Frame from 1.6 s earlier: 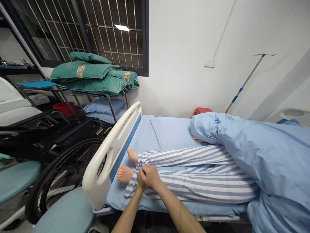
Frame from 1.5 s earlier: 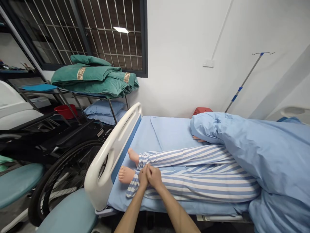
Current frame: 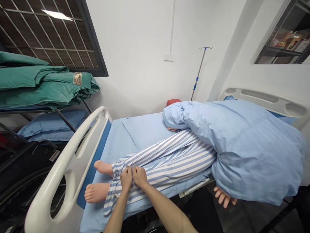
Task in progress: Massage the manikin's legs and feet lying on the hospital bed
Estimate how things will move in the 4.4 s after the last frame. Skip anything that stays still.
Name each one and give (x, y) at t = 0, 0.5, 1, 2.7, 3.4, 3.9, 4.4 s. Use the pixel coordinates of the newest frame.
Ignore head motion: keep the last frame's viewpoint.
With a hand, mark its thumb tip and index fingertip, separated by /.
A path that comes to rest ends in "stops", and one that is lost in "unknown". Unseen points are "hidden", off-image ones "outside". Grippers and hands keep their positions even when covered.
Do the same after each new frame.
left hand: (130, 169)/(132, 174) (131, 175)/(133, 176) (135, 166)/(138, 173) (140, 165)/(144, 169) unknown
right hand: (134, 169)/(132, 175) (133, 170)/(132, 175) (140, 166)/(136, 174) (144, 165)/(142, 171) (146, 164)/(145, 169) (152, 161)/(150, 168) (151, 160)/(150, 165)

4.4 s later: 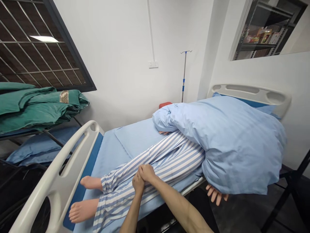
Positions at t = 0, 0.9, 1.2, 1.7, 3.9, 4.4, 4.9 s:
left hand: (139, 172)/(143, 174) (143, 169)/(147, 173) (144, 169)/(148, 174) (147, 165)/(151, 171) unknown
right hand: (140, 167)/(140, 173) (146, 165)/(145, 172) (148, 166)/(147, 171) (151, 164)/(149, 170) (161, 159)/(161, 165) (164, 157)/(163, 163) (166, 154)/(166, 161)

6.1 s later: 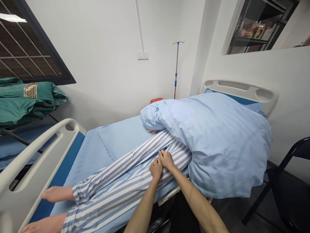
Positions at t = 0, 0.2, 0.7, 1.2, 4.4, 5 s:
left hand: (157, 160)/(160, 162) (158, 158)/(161, 161) (162, 158)/(165, 160) (164, 157)/(167, 160) unknown
right hand: (160, 153)/(160, 158) (162, 153)/(162, 158) (164, 150)/(165, 157) (167, 152)/(167, 157) (100, 194)/(101, 202) (92, 188)/(98, 195)

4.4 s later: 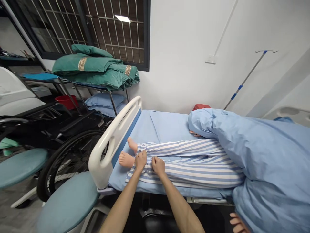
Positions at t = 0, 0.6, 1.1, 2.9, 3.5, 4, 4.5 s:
right hand: (153, 158)/(152, 164) (155, 151)/(157, 158) (161, 155)/(160, 160) (173, 154)/(171, 160) (180, 152)/(178, 159) (183, 153)/(180, 158) (188, 153)/(184, 158)

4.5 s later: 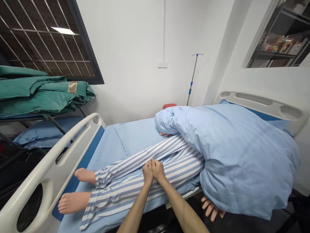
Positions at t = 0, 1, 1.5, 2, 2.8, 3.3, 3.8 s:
left hand: (150, 159)/(152, 166) (158, 160)/(161, 165) (160, 158)/(163, 163) (164, 157)/(168, 163) (171, 156)/(175, 161) (176, 154)/(179, 161) (180, 151)/(181, 159)
right hand: (152, 159)/(151, 166) (160, 159)/(159, 165) (163, 158)/(163, 165) (167, 158)/(167, 164) (174, 156)/(174, 162) (179, 155)/(178, 160) (182, 153)/(181, 158)

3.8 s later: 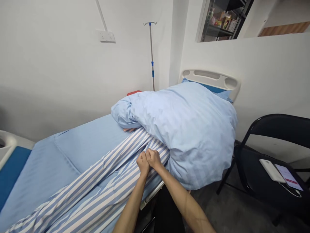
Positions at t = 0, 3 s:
manikin's leg in striped pajamas: (91, 175) (85, 170)
left hand: (143, 150)/(145, 158) outside
right hand: (146, 151)/(146, 156) outside

